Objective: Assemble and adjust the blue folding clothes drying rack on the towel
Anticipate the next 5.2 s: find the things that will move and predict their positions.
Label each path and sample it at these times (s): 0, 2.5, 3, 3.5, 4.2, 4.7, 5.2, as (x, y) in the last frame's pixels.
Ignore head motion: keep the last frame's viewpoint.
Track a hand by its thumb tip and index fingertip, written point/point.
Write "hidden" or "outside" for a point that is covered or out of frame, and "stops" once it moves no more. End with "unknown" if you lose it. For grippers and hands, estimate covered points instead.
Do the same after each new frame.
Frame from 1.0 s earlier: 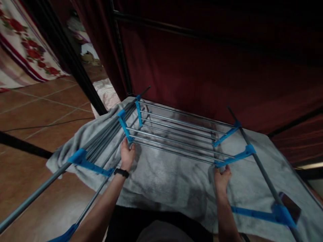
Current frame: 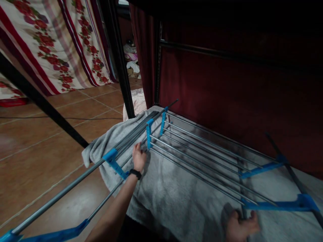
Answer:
grey metal rod: hidden hidden hidden hidden (182, 164) (180, 186) (180, 189)
right hand: (230, 210)/(248, 206) (213, 207)/(213, 197) (213, 206)/(213, 196) (214, 207)/(213, 195) (216, 207)/(214, 197) (225, 212)/(225, 204) (227, 212)/(226, 211)

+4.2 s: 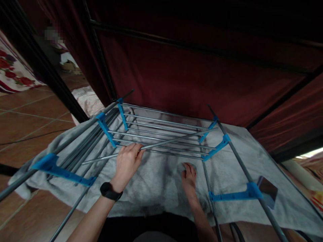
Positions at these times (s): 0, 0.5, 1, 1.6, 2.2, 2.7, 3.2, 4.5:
grey metal rod: (145, 148) (152, 168) (154, 171) (155, 170) (150, 168) (150, 169) (150, 164) (160, 147)
left hand: (144, 150)/(143, 150) (137, 170)/(139, 171) (143, 173)/(145, 170) (146, 174)/(150, 169) (144, 173)/(149, 167) (142, 174)/(148, 171) (146, 169)/(147, 166) (159, 150)/(160, 146)
right hand: (185, 172)/(183, 165) (190, 171)/(190, 165) (193, 171)/(193, 171) (196, 170)/(196, 169) (201, 165)/(199, 167) (199, 166)/(199, 167) (200, 159)/(200, 159) (215, 138)/(213, 141)

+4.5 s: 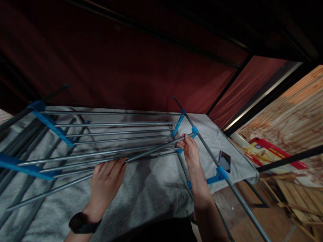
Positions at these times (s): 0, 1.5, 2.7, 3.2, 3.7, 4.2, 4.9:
grey metal rod: (126, 161) (125, 145) (125, 142) (128, 141) (134, 139) (135, 140) (131, 141)
left hand: (126, 166)/(127, 160) (120, 149)/(124, 144) (121, 148)/(124, 142) (120, 150)/(125, 141) (62, 130)/(69, 112) (16, 125)/(10, 136) (4, 133)/(23, 139)
right hand: (185, 134)/(184, 137) (187, 136)/(186, 137) (151, 154)/(147, 145) (150, 146)/(142, 140) (150, 144)/(142, 138) stops

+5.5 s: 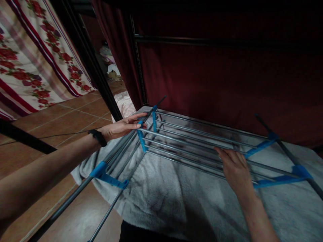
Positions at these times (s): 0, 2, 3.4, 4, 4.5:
left hand: (142, 127)/(147, 115) (145, 125)/(145, 126) (148, 126)/(147, 126) (149, 127)/(147, 123) (150, 130)/(147, 124)
right hand: (224, 160)/(214, 148) (177, 144)/(173, 137) (174, 143)/(170, 138) (173, 142)/(170, 136) (260, 183)/(262, 178)

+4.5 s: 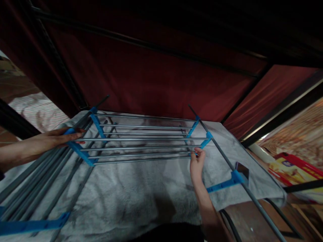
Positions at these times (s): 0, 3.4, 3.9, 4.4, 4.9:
blue and grey metal drying rack: (149, 152) (151, 141) stops
grey metal rod: (151, 139) (154, 127) stops
left hand: (85, 138)/(83, 133) (103, 117)/(98, 121) (97, 118)/(89, 103) (131, 159)/(132, 153) (83, 193)/(80, 192)
right hand: (194, 153)/(195, 149) (173, 138)/(170, 130) (191, 172)/(192, 162) (191, 167)/(193, 161) (191, 163)/(193, 163)

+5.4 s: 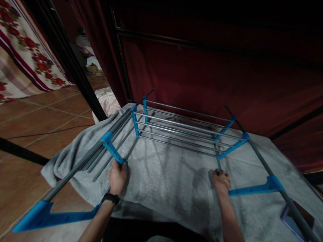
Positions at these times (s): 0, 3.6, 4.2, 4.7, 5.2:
right hand: (216, 172)/(220, 173) (142, 134)/(141, 134) (140, 139)/(138, 137) stops

